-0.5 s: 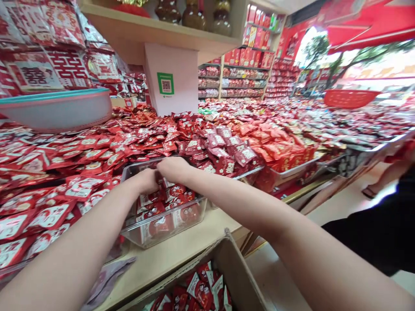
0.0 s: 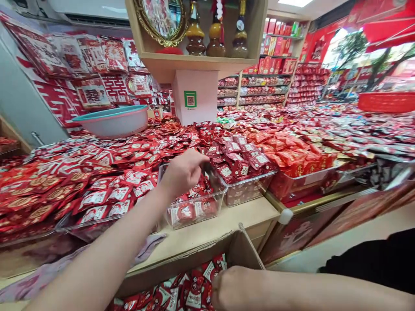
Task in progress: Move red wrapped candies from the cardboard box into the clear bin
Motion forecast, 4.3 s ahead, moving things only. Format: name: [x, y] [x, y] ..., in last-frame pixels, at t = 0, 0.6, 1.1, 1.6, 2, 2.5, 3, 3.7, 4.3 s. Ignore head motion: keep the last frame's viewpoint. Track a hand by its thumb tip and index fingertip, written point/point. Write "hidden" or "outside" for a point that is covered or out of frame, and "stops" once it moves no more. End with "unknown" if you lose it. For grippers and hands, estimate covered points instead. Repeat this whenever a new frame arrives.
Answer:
red and white wrapped candy: hidden hidden [168, 307] [176, 288] [180, 287] [187, 190] [178, 183] stops
left hand: [197, 173]/[208, 167] [167, 309]/[182, 310] [163, 282]/[168, 265] [174, 284]/[171, 264] [172, 281]/[168, 261] [142, 270]/[145, 258] [141, 265]/[145, 255] stops
right hand: outside/[228, 310] outside/[203, 307] [181, 293]/[176, 286] [183, 254]/[186, 267] [188, 251]/[197, 271] [195, 180]/[197, 187] [182, 181]/[179, 179] [182, 182]/[182, 180] [185, 190]/[183, 185]

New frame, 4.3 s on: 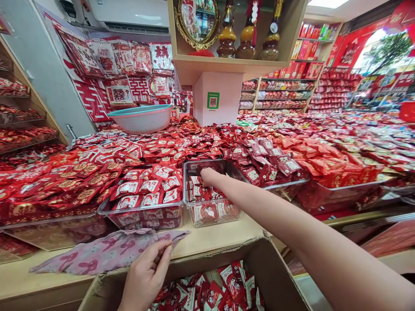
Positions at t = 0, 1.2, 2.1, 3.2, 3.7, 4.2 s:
red and white wrapped candy: hidden hidden hidden [204, 287] [197, 275] [191, 282]
left hand: [171, 253]/[172, 244] [171, 252]/[172, 245] [171, 254]/[172, 245] [216, 300]/[206, 256] [198, 278]/[190, 246] [200, 284]/[187, 238]
right hand: [205, 186]/[204, 182] [203, 195]/[200, 190] unknown

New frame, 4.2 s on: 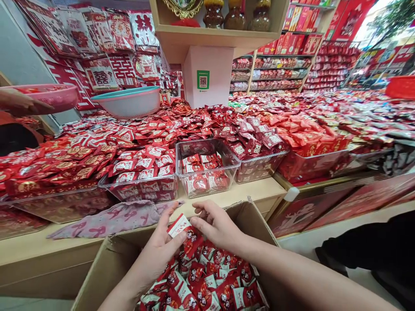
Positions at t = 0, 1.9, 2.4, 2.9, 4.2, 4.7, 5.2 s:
right hand: [192, 225]/[189, 216] [217, 152]/[215, 152] [216, 163]/[215, 159] [217, 161]/[216, 159] [216, 164]/[213, 162] [215, 164]/[214, 161] [217, 154]/[215, 154]

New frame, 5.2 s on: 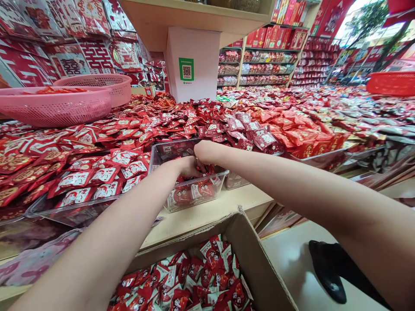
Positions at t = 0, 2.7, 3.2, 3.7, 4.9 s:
right hand: [202, 160]/[201, 158] [200, 156]/[201, 154] [214, 290]/[207, 284] [211, 284]/[206, 282] [178, 267]/[181, 266]

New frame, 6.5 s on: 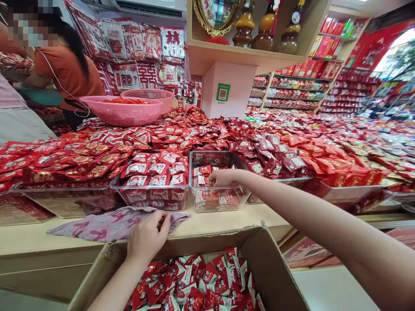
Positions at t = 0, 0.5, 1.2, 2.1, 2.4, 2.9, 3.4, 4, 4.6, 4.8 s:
red and white wrapped candy: [205, 180] [202, 179] [202, 170] hidden hidden hidden hidden hidden hidden hidden
red and white wrapped candy: hidden hidden hidden hidden hidden hidden hidden [205, 153] [148, 210] [148, 212]
left hand: [167, 218]/[167, 218] [167, 217]/[167, 217] [167, 215]/[166, 215] [166, 216]/[165, 214] [166, 216]/[165, 215] [166, 216]/[164, 215] [166, 214]/[165, 213] [166, 196]/[169, 191] [152, 206]/[146, 201] [155, 209]/[148, 204]
right hand: [208, 197]/[208, 193] [208, 182]/[208, 181] [211, 177]/[210, 174] [223, 182]/[222, 179] [221, 183]/[218, 175] [218, 181]/[216, 175] [221, 172]/[218, 172] [209, 158]/[210, 160] [206, 172]/[203, 169] [204, 170]/[202, 166]

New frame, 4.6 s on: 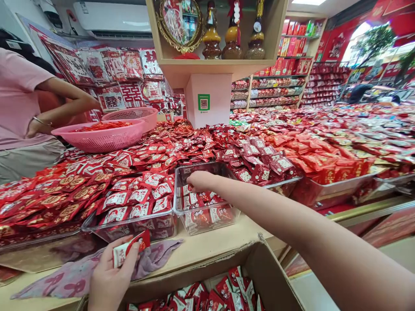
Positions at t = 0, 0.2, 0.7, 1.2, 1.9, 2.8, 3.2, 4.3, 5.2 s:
red and white wrapped candy: [131, 249] [133, 249] [136, 249] [137, 250] [137, 250] [138, 251] [138, 250] [139, 250] [175, 283]
left hand: [135, 244]/[129, 237] [140, 246]/[133, 239] [143, 248]/[136, 242] [144, 249]/[138, 242] [145, 248]/[139, 242] [145, 250]/[139, 243] [147, 249]/[141, 243] [146, 249]/[140, 242] [158, 267]/[168, 255]
right hand: [195, 189]/[192, 187] [193, 187]/[192, 182] [209, 195]/[211, 191] [211, 192]/[210, 189] [211, 195]/[209, 191] [215, 196]/[212, 193] [215, 204]/[215, 200] [219, 200]/[216, 197] [174, 269]/[182, 279]

